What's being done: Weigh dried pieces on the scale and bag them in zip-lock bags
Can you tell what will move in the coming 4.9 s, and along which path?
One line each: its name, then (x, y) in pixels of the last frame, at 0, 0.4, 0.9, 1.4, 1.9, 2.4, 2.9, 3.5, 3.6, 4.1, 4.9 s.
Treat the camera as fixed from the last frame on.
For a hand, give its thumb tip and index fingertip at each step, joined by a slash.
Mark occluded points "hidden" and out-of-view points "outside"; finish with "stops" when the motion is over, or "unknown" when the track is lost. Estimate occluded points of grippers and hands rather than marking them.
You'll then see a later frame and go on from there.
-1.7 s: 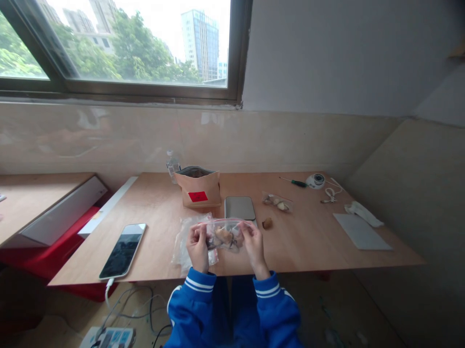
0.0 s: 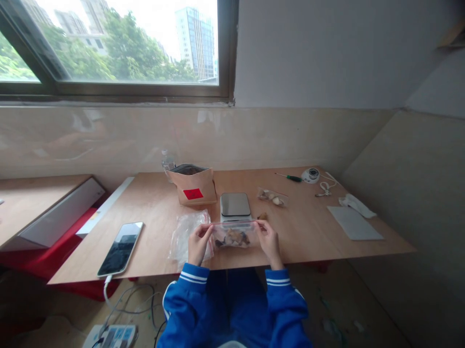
clear zip-lock bag of tan dried pieces: (234, 235) (233, 235) (233, 235) (229, 237) (229, 240) (230, 239) (232, 237) (231, 234) (231, 235) (261, 211) (271, 198)
left hand: (214, 227)/(214, 227) (213, 228)/(213, 227) (216, 228)/(216, 228) (219, 229)/(220, 230) (219, 230)/(219, 229) (220, 229)/(220, 229) (221, 229)/(222, 229) (218, 224)/(220, 224) (217, 222)/(221, 223) (213, 221)/(221, 221) (199, 216)/(205, 217)
right hand: (256, 224)/(253, 224) (257, 224)/(254, 223) (250, 221)/(250, 215) (224, 224)/(223, 229) (230, 227)/(228, 232) (235, 227)/(232, 233) (241, 227)/(238, 233) (249, 224)/(247, 227) (250, 224)/(247, 227) (277, 194)/(272, 195) (265, 211)/(264, 201)

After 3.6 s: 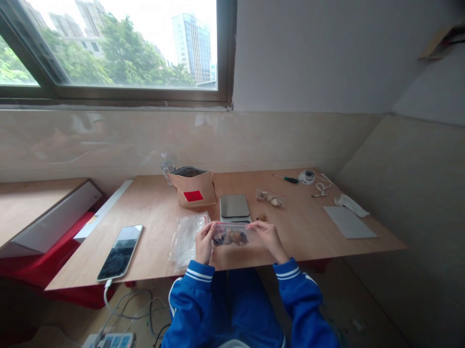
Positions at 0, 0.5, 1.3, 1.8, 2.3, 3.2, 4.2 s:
clear zip-lock bag of tan dried pieces: (231, 235) (259, 212) (269, 199) stops
kraft paper pouch with red label: (194, 188) (194, 188) (194, 188) (193, 185) (194, 200) (201, 205) (196, 191)
tan dried piece: (262, 218) (262, 218) (262, 218) (242, 200) (238, 203) stops
left hand: (217, 223)/(220, 224) (213, 222)/(221, 222) (199, 217)/(205, 218) (181, 169)/(173, 166) (185, 190)/(184, 187) (190, 204)/(191, 200) (176, 174)/(177, 171)
right hand: (249, 224)/(246, 227) (274, 194)/(269, 196) (263, 211)/(262, 202) (239, 204)/(240, 198) (209, 204)/(198, 198) (198, 213)/(194, 210) (233, 201)/(229, 197)

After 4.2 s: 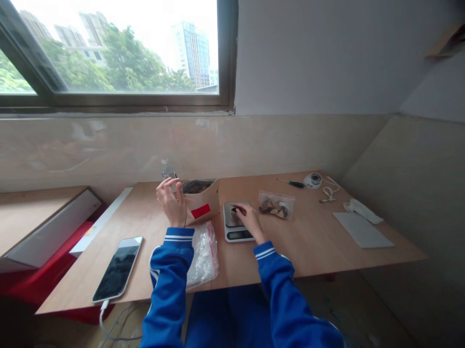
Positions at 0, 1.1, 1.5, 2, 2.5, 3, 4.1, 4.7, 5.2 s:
kraft paper pouch with red label: (198, 200) (201, 203) (202, 205) (207, 214) (202, 216) (206, 216) (208, 216) (209, 219) (202, 204)
left hand: (178, 184)/(178, 181) (185, 199)/(190, 191) (186, 205)/(192, 196) (191, 218)/(185, 208) (191, 226)/(190, 219) (194, 227)/(194, 221) (195, 226)/(194, 221) (195, 220)/(194, 216) (185, 188)/(181, 189)
right hand: (237, 209)/(234, 205) (251, 218)/(245, 212) (228, 211)/(228, 212) (207, 230)/(194, 229) (195, 226)/(195, 220) (195, 229)/(192, 227) (205, 227)/(197, 225) (233, 216)/(227, 212) (257, 217)/(257, 217)

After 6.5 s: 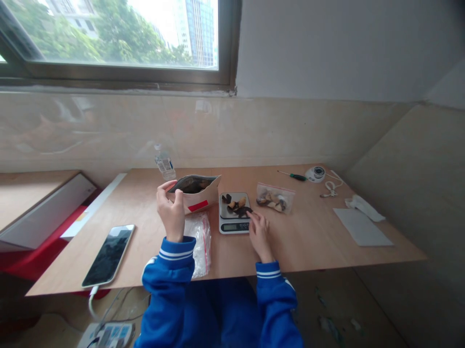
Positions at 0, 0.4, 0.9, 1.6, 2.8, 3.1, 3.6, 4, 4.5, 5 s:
kraft paper pouch with red label: (197, 193) (203, 206) (202, 203) (202, 204) (200, 193) (201, 195) (200, 194) (198, 191) stops
left hand: (178, 191)/(175, 183) (187, 202)/(186, 203) (191, 212)/(191, 215) (192, 214)/(191, 216) (186, 183)/(187, 185) (187, 186)/(188, 189) (183, 183)/(186, 188) (169, 178)/(178, 181) (180, 214)/(179, 211) (206, 247)/(204, 241)
right hand: (253, 223)/(247, 212) (238, 218)/(225, 208) (210, 216)/(202, 220) (202, 215)/(198, 220) (236, 220)/(233, 213) (243, 226)/(236, 219) (268, 227)/(270, 237) (265, 229)/(271, 242) stops

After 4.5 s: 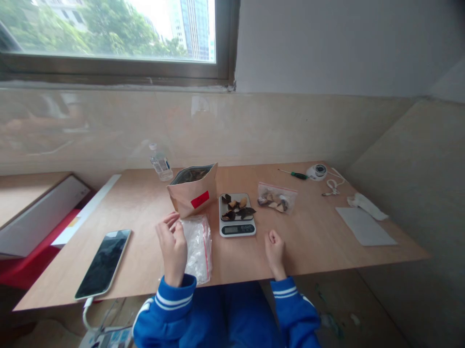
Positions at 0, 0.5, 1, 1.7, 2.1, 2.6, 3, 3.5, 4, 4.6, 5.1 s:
clear zip-lock bag with red seal line: (195, 247) (191, 246) (192, 246) (202, 244) (209, 245) (213, 249) (208, 246) (210, 246) (203, 245) (205, 247) (207, 242)
dark dried piece: (247, 212) (247, 212) (247, 212) (247, 212) (245, 213) (231, 217) (206, 234) (208, 234) (202, 237) (204, 238) hidden
left hand: (179, 219)/(177, 215) (207, 251)/(204, 244) (202, 243)/(202, 244) (189, 234)/(189, 239) (194, 231)/(195, 238) (200, 230)/(199, 239) (195, 228)/(195, 237) (194, 230)/(196, 238) (185, 230)/(187, 236) (187, 234)/(189, 238) (188, 225)/(190, 233)
right hand: (267, 231)/(274, 244) (267, 230)/(274, 244) (216, 249)/(219, 258) (249, 217)/(251, 219) (247, 206)/(255, 208) (232, 215)/(240, 210) (234, 210)/(235, 208) (232, 210)/(232, 207) (226, 208)/(225, 198) (226, 201)/(224, 201) (212, 206)/(211, 203)

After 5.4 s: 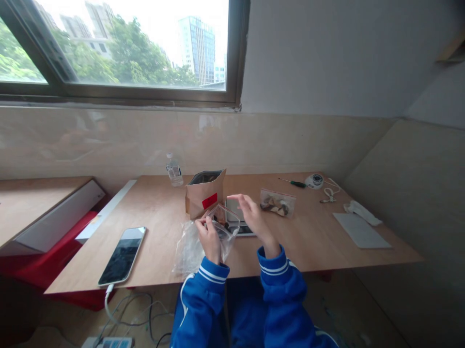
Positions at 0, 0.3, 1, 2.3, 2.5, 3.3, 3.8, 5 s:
clear zip-lock bag with red seal line: (223, 230) (221, 230) (217, 229) (217, 220) (224, 221) (237, 231) (235, 234) (234, 236)
left hand: (207, 217)/(209, 223) (204, 217)/(207, 223) (201, 218)/(203, 224) (202, 221)/(205, 227) (210, 220)/(209, 219) (216, 218)/(219, 222) (213, 224)/(214, 224) (217, 227)/(218, 227)
right hand: (240, 197)/(227, 198) (245, 207)/(244, 203) (231, 215)/(228, 209) (223, 231)/(231, 211) (238, 219)/(236, 213) (260, 218)/(253, 216) (261, 220)/(257, 219) (252, 224)/(251, 224)

